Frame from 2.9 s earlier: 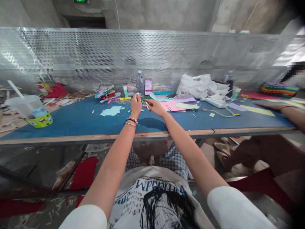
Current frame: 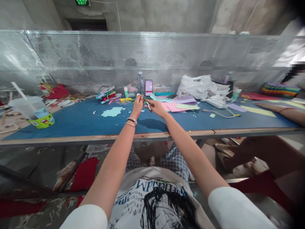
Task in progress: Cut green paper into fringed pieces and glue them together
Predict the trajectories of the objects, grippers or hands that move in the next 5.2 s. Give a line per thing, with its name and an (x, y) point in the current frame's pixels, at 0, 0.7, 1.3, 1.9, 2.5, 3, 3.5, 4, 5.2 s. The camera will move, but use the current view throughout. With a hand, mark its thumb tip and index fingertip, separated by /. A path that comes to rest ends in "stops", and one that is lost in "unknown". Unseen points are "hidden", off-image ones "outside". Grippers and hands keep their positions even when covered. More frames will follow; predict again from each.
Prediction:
white-handled scissors: (148, 105) (148, 105) (148, 105) (148, 104) (147, 103) (147, 103) (147, 102) (147, 102) (152, 112)
right hand: (148, 106)/(143, 101) (148, 106)/(143, 101) (150, 106)/(145, 100) (147, 105)/(147, 96) (145, 106)/(143, 99) (146, 106)/(142, 98) (146, 105)/(143, 98) (146, 105)/(143, 98) (149, 112)/(145, 106)

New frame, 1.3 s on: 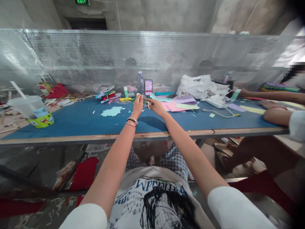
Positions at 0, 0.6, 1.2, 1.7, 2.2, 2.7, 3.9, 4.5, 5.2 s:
white-handled scissors: (148, 105) (148, 104) (147, 103) (147, 102) (147, 102) (147, 102) (152, 112) stops
right hand: (149, 106)/(145, 100) (146, 104)/(146, 96) (145, 106)/(143, 98) (146, 105)/(142, 98) (146, 105)/(142, 98) (146, 105)/(143, 98) (149, 112)/(145, 106) (149, 115)/(149, 111) (151, 109)/(149, 100)

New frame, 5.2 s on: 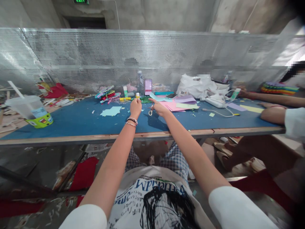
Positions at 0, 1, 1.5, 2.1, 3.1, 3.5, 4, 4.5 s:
left hand: (138, 99)/(141, 102) (146, 103)/(147, 106) (146, 103)/(148, 105) (146, 103)/(148, 106) (146, 102)/(148, 105) (147, 104)/(149, 103) stops
right hand: (151, 109)/(148, 100) (151, 104)/(146, 104) (151, 105)/(145, 101) (151, 105)/(145, 101) (151, 105)/(145, 100) stops

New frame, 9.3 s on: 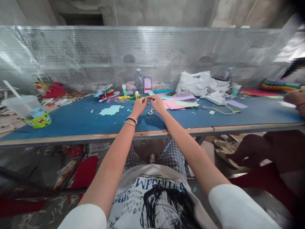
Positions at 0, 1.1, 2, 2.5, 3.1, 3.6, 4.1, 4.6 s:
left hand: (147, 100)/(149, 99) (146, 99)/(148, 99) (148, 101)/(148, 103) (147, 104)/(145, 104) (147, 104)/(144, 103) (146, 104)/(144, 104) (147, 104)/(144, 104) (148, 104)/(147, 104)

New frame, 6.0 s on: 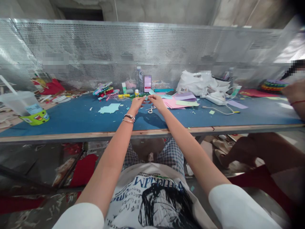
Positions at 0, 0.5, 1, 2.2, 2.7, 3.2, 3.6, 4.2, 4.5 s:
right hand: (149, 98)/(147, 98) (149, 100)/(147, 100) (148, 99)/(147, 99) (150, 93)/(148, 98) (147, 96)/(148, 99) (148, 95)/(149, 98) (151, 92)/(149, 96) (148, 97)/(148, 99) (150, 99)/(148, 98)

